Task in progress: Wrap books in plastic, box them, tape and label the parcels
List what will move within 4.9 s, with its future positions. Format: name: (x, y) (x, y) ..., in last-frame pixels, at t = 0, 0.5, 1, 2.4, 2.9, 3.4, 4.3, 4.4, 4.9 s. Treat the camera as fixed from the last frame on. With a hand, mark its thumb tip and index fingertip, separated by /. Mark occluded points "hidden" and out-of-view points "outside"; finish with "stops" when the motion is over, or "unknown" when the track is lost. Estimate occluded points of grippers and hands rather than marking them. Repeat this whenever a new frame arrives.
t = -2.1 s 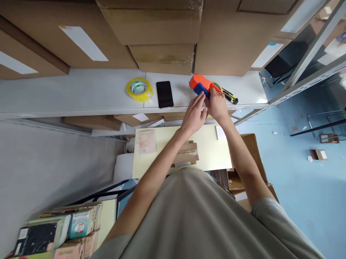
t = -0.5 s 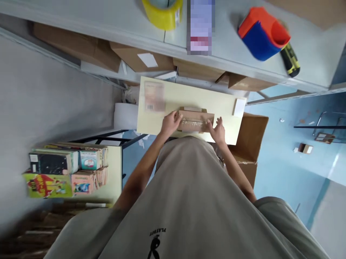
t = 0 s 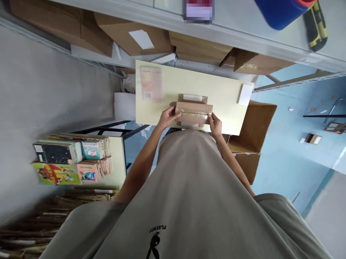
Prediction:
small cardboard box with white label: (194, 112) (195, 112) (199, 95) (196, 102) (193, 99) stops
plastic-wrapped pink book: (151, 83) (151, 83) (151, 83) (151, 83) (151, 83) (148, 81) (135, 73) (145, 73) (202, 89)
left hand: (182, 113)/(180, 108) (182, 111)/(179, 108) (179, 114)/(181, 109) (173, 102)/(171, 101) (163, 94)/(154, 84) unknown
right hand: (209, 113)/(206, 116) (209, 111)/(207, 116) (213, 117)/(210, 116) (219, 109)/(214, 115) (219, 111)/(218, 111) (216, 116)/(217, 115) (195, 100)/(190, 93) (196, 97)/(190, 85) (209, 99)/(205, 91)

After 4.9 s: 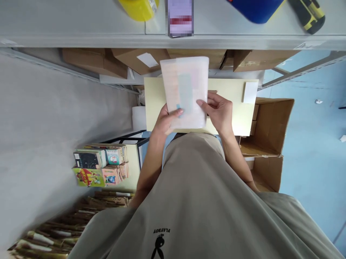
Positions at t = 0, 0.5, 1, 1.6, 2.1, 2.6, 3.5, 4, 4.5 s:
small cardboard box with white label: (211, 97) (195, 108) stops
plastic-wrapped pink book: (185, 92) (191, 92) (188, 108) (188, 110) (194, 105) (194, 105) hidden hidden hidden
left hand: (183, 106)/(180, 102) (184, 117)/(185, 110) (183, 120)/(187, 119) (184, 122)/(187, 122) (189, 125)/(186, 110) (187, 113)/(182, 100) (182, 107)/(181, 106) (183, 108)/(180, 106) (184, 105)/(183, 104)
right hand: (197, 101)/(197, 94) (204, 95)/(207, 91) (195, 106)/(198, 106) (200, 110)/(200, 105) (206, 124)/(210, 108) (212, 112)/(213, 100) (212, 111)/(210, 109) (211, 110)/(211, 111) (213, 102)/(212, 104)

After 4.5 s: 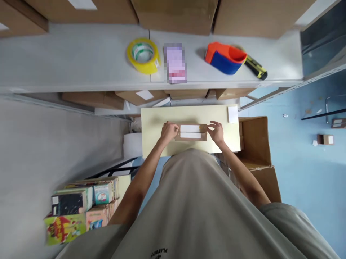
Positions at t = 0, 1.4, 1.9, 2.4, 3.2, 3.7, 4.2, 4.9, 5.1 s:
orange and blue tape dispenser: (225, 58) (191, 125) (181, 141) (193, 142) (193, 134) (189, 141) (194, 146) (194, 134) (194, 133)
small cardboard box with white label: (192, 132) (185, 131) (185, 131) (185, 131) (185, 131) (185, 131) (185, 131) (188, 131) (189, 130)
left hand: (180, 128)/(180, 128) (182, 138)/(181, 135) (164, 132)/(169, 134) (165, 129)/(167, 134) (173, 128)/(172, 131) (118, 130)/(128, 127) (102, 147)/(113, 141) (177, 128)/(177, 133) (178, 127)/(179, 132)
right hand: (206, 124)/(205, 126) (180, 134)/(186, 134) (172, 150)/(186, 147) (173, 149)/(192, 151) (176, 138)/(191, 140) (170, 152)/(185, 144) (174, 157)/(185, 150) (183, 139)/(193, 135) (183, 138)/(194, 134)

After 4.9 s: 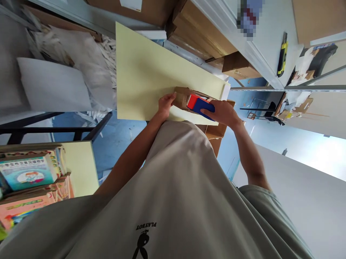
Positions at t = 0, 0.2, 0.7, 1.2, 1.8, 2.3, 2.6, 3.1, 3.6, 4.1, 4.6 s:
orange and blue tape dispenser: (201, 106) (201, 105) (200, 103) (200, 104) (198, 107) (201, 107) (204, 107) (199, 105) (212, 107) (221, 108) (210, 108)
small cardboard box with white label: (189, 99) (189, 99) (189, 97) (188, 98) (195, 101) (194, 104) (195, 106) (193, 105) (194, 105) (193, 104) (187, 102)
left hand: (178, 91)/(174, 97) (178, 91)/(175, 96) (180, 92)/(178, 95) (191, 111)/(188, 95) (197, 112)/(196, 88) (189, 108)/(190, 93) (191, 109)/(191, 94) (185, 105)/(181, 98) (179, 103)/(177, 102) (179, 102)/(176, 100) (186, 98)/(170, 90)
right hand: (202, 110)/(207, 107) (201, 108)/(207, 107) (200, 106)/(208, 106) (200, 108)/(206, 108) (198, 112)/(204, 110) (195, 110)/(205, 107) (197, 110)/(207, 107) (195, 109)/(200, 101) (209, 109)/(212, 104) (218, 110)/(221, 108) (208, 110)/(210, 109)

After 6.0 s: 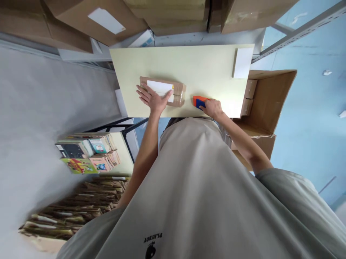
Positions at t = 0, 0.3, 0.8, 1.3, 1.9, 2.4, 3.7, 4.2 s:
orange and blue tape dispenser: (202, 103) (202, 101) (192, 87) (181, 97) (166, 109) (198, 103) (199, 114) (216, 98)
small cardboard box with white label: (163, 91) (163, 92) (164, 90) (156, 78) stops
left hand: (172, 89)/(149, 83) (172, 90)/(145, 81) (151, 90)/(147, 94) (148, 97)/(145, 90) (134, 102)/(135, 88) (181, 114)/(181, 107) (184, 113)/(182, 117) (174, 99)/(172, 101)
right hand: (199, 106)/(203, 106) (200, 103)/(206, 107) (183, 82)/(186, 94) unknown

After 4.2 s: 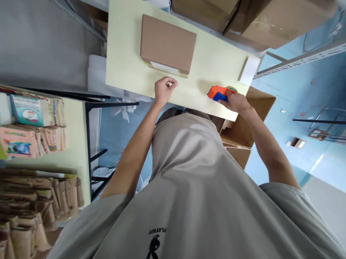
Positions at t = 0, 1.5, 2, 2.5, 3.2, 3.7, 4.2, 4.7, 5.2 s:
orange and blue tape dispenser: (221, 94) (212, 94) (199, 100) (211, 106) (207, 84) (184, 96) (212, 102) (191, 96) (202, 103)
small cardboard box with white label: (168, 45) hidden (186, 52) (187, 54) (186, 59) (176, 68) (178, 71) (176, 71) (174, 68)
right hand: (215, 99)/(226, 98) (207, 98)/(210, 93) (198, 107)/(200, 103) (209, 111)/(212, 108) (207, 87)/(208, 85) (178, 100)/(170, 101) (208, 108)/(211, 103) (195, 101)/(191, 97) (202, 106)/(201, 101)

